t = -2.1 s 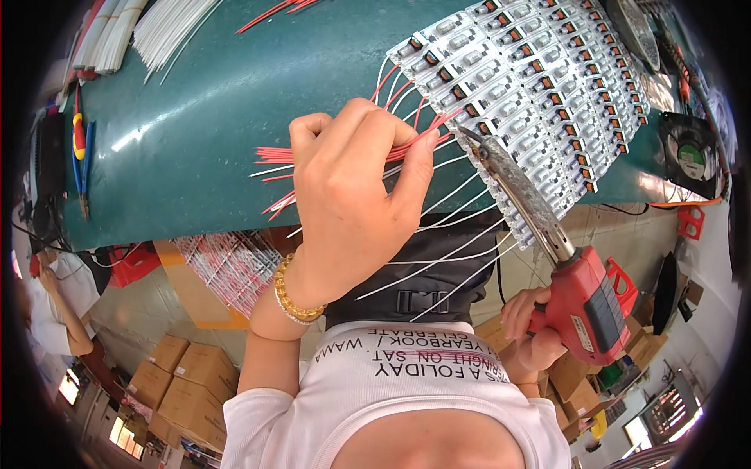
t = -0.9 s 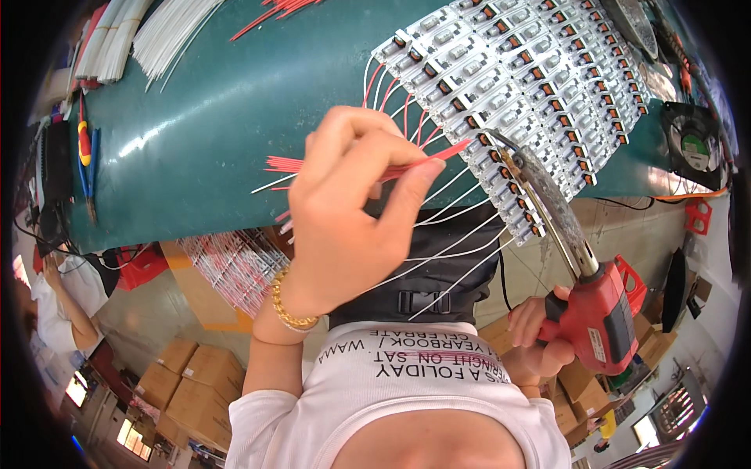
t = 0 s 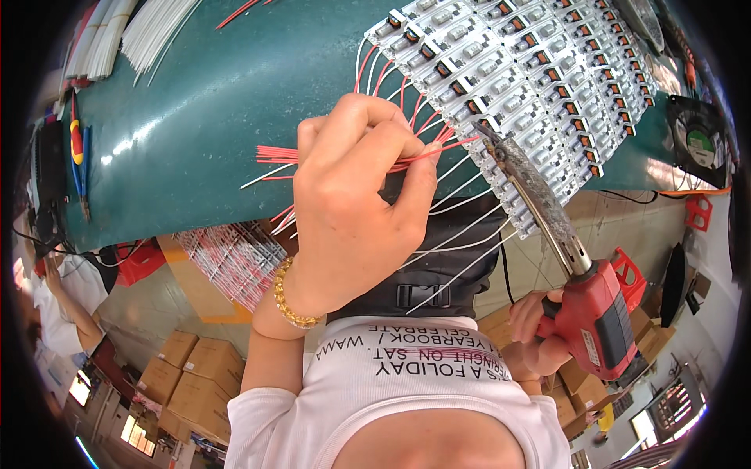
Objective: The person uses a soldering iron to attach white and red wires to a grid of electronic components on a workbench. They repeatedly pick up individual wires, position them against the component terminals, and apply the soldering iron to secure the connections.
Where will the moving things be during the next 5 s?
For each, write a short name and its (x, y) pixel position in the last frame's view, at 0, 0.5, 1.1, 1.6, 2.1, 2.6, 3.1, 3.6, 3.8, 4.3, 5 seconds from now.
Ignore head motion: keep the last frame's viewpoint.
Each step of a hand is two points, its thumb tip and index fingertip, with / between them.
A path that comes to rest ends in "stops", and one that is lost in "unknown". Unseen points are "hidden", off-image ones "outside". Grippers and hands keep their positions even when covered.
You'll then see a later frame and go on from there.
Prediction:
red soldering gun: (584, 299) (590, 304) (581, 305) (577, 299) (574, 294) (577, 302) (585, 308) (724, 262) (719, 154) (604, 328) (590, 318)
bunch of red wires: (350, 157) (357, 160) (361, 161) (360, 163) (362, 164) (359, 169) (361, 168) (355, 180) (337, 178) (359, 184) (360, 187)
left hand: (423, 151)/(415, 156) (422, 159)/(417, 160) (431, 161)/(430, 166) (437, 159)/(432, 165) (434, 157)/(429, 163) (436, 158)/(432, 165) (437, 156)/(429, 165) (418, 173)/(419, 173) (422, 181)/(422, 179) (435, 183)/(438, 184) (433, 184)/(438, 184)
right hand: (558, 355)/(552, 285) (566, 365)/(553, 275) (541, 355)/(548, 293) (559, 361)/(553, 274) (554, 361)/(550, 274) (558, 368)/(552, 269) (552, 369)/(559, 283) (703, 236)/(688, 204) (705, 168)/(695, 150) (584, 374)/(573, 303) (575, 376)/(561, 290)

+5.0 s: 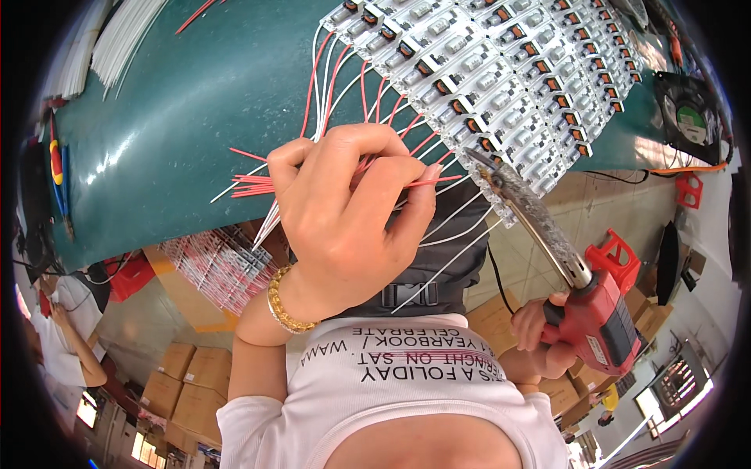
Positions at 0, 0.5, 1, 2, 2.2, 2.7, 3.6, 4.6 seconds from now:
red soldering gun: (588, 306) (596, 307) (579, 308) (580, 313) (589, 312) (586, 316) (599, 307) (621, 215)
bunch of red wires: (329, 184) (344, 185) (355, 198) (352, 199) (351, 199) (361, 194) hidden hidden
left hand: (408, 174)/(412, 174) (405, 193)/(411, 182) (431, 189)/(435, 186) unknown
right hand: (576, 369)/(556, 279) (578, 374)/(565, 282) (564, 368)/(547, 305) (561, 371)/(553, 300) (567, 370)/(557, 295) (566, 370)/(557, 290) (575, 365)/(562, 281) (596, 246)/(572, 207)

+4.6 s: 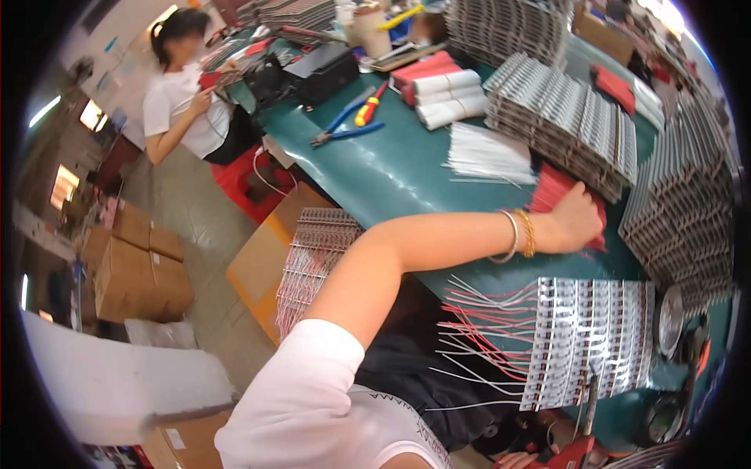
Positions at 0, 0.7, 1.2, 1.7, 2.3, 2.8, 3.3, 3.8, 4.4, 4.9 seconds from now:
red soldering gun: (575, 451) (563, 468) outside outside outside outside outside outside outside outside
bunch of red wires: (581, 217) (553, 246) (496, 374) (493, 384) (492, 385) (490, 393) (488, 393) (487, 398) stops
left hand: (582, 233)/(583, 226) (543, 249)/(539, 246) (513, 373)/(511, 371) (507, 384)/(507, 385) (506, 384)/(507, 384) (504, 395)/(507, 394) (503, 394)/(506, 393) (504, 402)/(507, 401) stops
right hand: (549, 460)/(549, 438) outside/(549, 451) outside outside outside outside outside outside outside outside

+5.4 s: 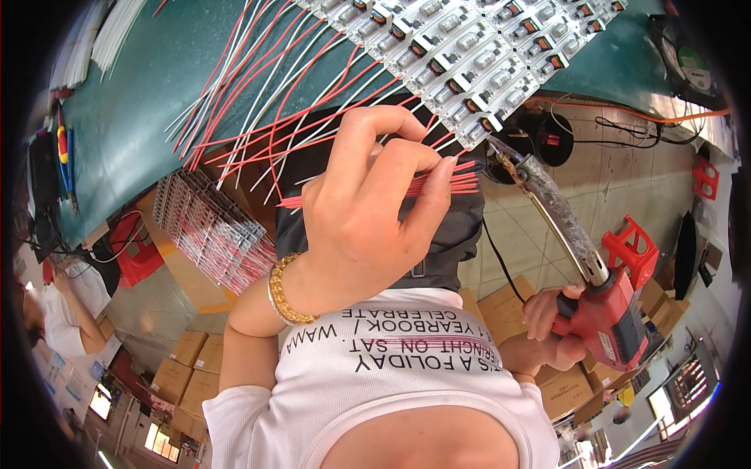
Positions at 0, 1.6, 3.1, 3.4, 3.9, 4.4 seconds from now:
red soldering gun: (600, 303) (597, 300) (616, 172) (618, 181) (630, 181) (675, 70)
bunch of red wires: (399, 189) (403, 155) hidden hidden hidden hidden
bunch of white wires: hidden hidden outside (131, 7) (131, 36) outside
left hand: (431, 164)/(432, 158) (424, 154)/(413, 144) (154, 5)/outside (131, 8)/(130, 0) (129, 28)/(119, 41) outside
right hand: (584, 366)/(573, 283) (569, 376)/(553, 290) (609, 237)/(582, 165) (607, 242)/(585, 173) (613, 246)/(589, 164) (688, 168)/(632, 66)

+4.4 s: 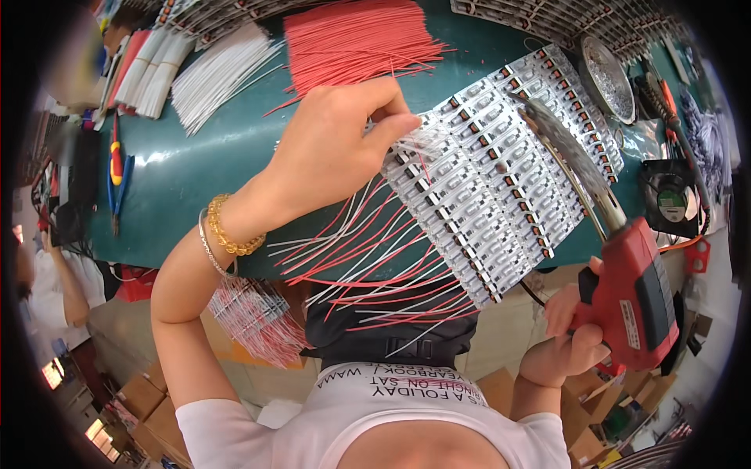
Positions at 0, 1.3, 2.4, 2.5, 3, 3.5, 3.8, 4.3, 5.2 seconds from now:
red soldering gun: (622, 267) (611, 247) (582, 220) (586, 222) (594, 230) (597, 240) (598, 245) (582, 238) (601, 260)
bunch of white wires: (370, 138) (363, 51) (381, 138) (380, 138) (383, 141) (383, 140) (387, 139) (396, 149) (396, 156)
left hand: (404, 117)/(397, 119) (378, 62)/(373, 50) (415, 121)/(397, 123) (415, 123)/(397, 125) (412, 124)/(396, 125) (412, 125)/(398, 124) (417, 130)/(412, 124) (420, 137)/(415, 132) (433, 148)/(431, 142)
right hand: (596, 336)/(600, 253) (593, 308)/(581, 243) (583, 282)/(561, 236) (580, 285)/(564, 236) (578, 293)/(565, 238) unknown

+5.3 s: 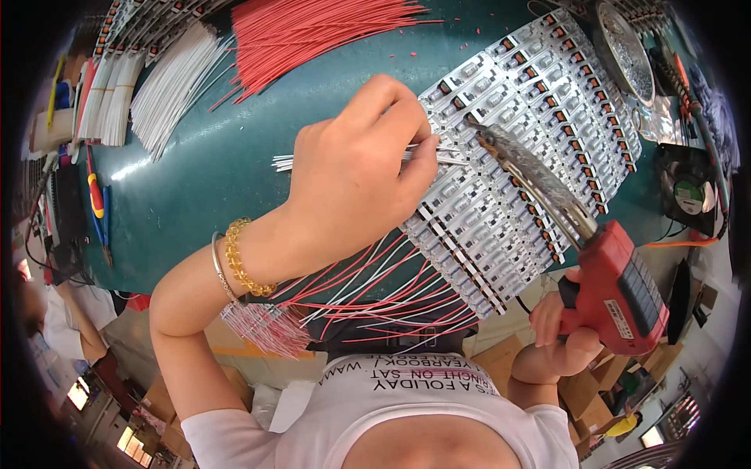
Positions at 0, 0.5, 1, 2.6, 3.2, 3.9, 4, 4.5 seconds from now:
red soldering gun: (606, 266) (608, 269) (610, 277) (609, 293) (589, 289) (593, 293) (598, 295) (593, 301)
bunch of white wires: (375, 159) (373, 159) (366, 161) (384, 181) (382, 186) (383, 186) (382, 186) (393, 194)
left hand: (417, 144)/(412, 140) (414, 142)/(410, 142) (416, 159)/(417, 153) (436, 173)/(431, 168) (433, 174)/(428, 173) (433, 174)/(428, 174) (432, 174)/(426, 174) (444, 183)/(443, 181)
right hand: (589, 342)/(578, 260) (587, 343)/(571, 264) (595, 344)/(576, 264) (590, 359)/(571, 279) (571, 355)/(557, 290) (573, 358)/(562, 277) (578, 357)/(564, 278) (576, 358)/(559, 295)

